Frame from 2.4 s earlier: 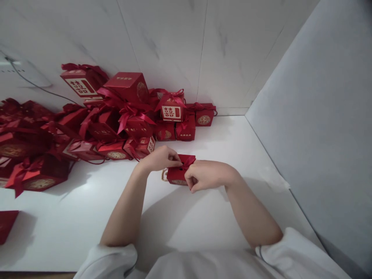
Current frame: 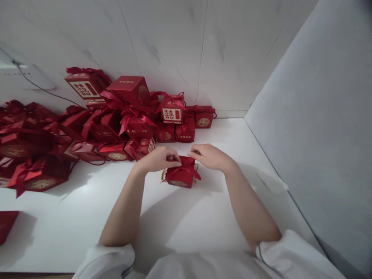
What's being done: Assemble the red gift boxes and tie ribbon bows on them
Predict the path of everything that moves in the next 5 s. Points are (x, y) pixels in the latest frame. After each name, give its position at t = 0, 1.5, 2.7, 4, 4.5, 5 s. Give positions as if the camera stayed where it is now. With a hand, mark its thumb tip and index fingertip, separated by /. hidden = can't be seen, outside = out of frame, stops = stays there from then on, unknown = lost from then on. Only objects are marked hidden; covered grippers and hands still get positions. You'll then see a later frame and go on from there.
left hand: (180, 164)/(179, 164) (172, 159)/(176, 159) (177, 167)/(178, 168) (172, 180)/(177, 165) (172, 181)/(177, 166) (174, 170)/(177, 164)
right hand: (190, 153)/(195, 159) (177, 170)/(173, 173) (178, 175)/(185, 178) (193, 160)/(195, 166) (191, 175)/(183, 179) (189, 182)/(177, 176)

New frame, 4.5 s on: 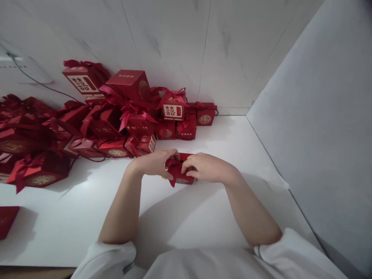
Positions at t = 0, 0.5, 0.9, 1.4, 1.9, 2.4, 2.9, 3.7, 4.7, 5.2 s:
left hand: (173, 179)/(178, 163) (175, 168)/(177, 162) (177, 166)/(177, 162) (178, 163)/(177, 162) (177, 164)/(177, 162) (176, 178)/(178, 162) (176, 178)/(178, 163) (171, 161)/(176, 156) (174, 155)/(172, 152) (176, 161)/(175, 162)
right hand: (192, 173)/(183, 177) (190, 179)/(178, 174) (190, 185)/(179, 181) (190, 166)/(181, 167) (193, 168)/(184, 173) (202, 159)/(199, 162) (185, 191)/(181, 182) (183, 192)/(184, 188) (185, 186)/(184, 184) (199, 155)/(197, 160)

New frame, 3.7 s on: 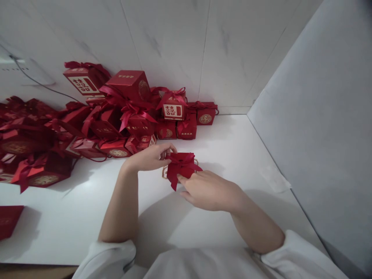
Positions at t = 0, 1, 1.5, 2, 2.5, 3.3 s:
left hand: (171, 161)/(177, 156) (174, 154)/(172, 152) (176, 161)/(176, 161) (178, 160)/(176, 161) (174, 180)/(174, 157) (177, 178)/(172, 143)
right hand: (183, 192)/(184, 187) (185, 186)/(184, 184) (199, 155)/(197, 160) (193, 161)/(197, 164) (194, 152)/(193, 156) (187, 176)/(180, 141)

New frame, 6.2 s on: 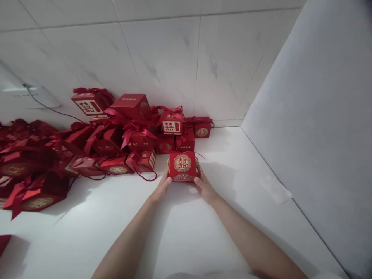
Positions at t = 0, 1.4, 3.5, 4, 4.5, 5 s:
red gift box with ribbon bow and gold rope handles: (183, 167) (184, 165) (183, 172) (178, 171) (187, 164) (189, 162)
right hand: (195, 177)/(193, 158) (195, 173)/(193, 159) (191, 178)/(199, 159) (185, 189)/(197, 160) (196, 177)/(202, 160) (199, 172)/(196, 166)

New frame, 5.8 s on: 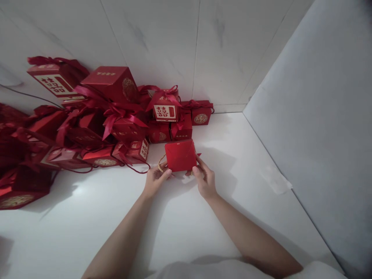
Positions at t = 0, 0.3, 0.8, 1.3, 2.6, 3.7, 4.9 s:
red gift box with ribbon bow and gold rope handles: (181, 156) (181, 156) (181, 156) (182, 155) (173, 163) (177, 162) (175, 166)
left hand: (171, 170)/(173, 162) (172, 170)/(173, 162) (172, 168)/(174, 163) (172, 169)/(173, 162) (159, 173)/(166, 166) (179, 182)/(167, 157) (177, 181)/(168, 158)
right hand: (193, 168)/(194, 154) (194, 168)/(195, 154) (193, 167)/(194, 154) (191, 167)/(196, 152) (193, 180)/(183, 175) (188, 174)/(191, 154) (186, 181)/(192, 160)

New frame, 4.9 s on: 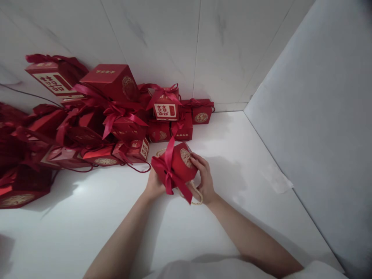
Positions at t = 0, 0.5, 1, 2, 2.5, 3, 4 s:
red gift box with ribbon bow and gold rope handles: (176, 165) (175, 163) (177, 165) (182, 158) (185, 159) (186, 157) (173, 160)
right hand: (187, 181)/(193, 159) (187, 175)/(188, 152) (189, 174)/(191, 152) (195, 164)/(190, 152) (198, 163)/(193, 150) (202, 161)/(191, 153) (193, 176)/(189, 156)

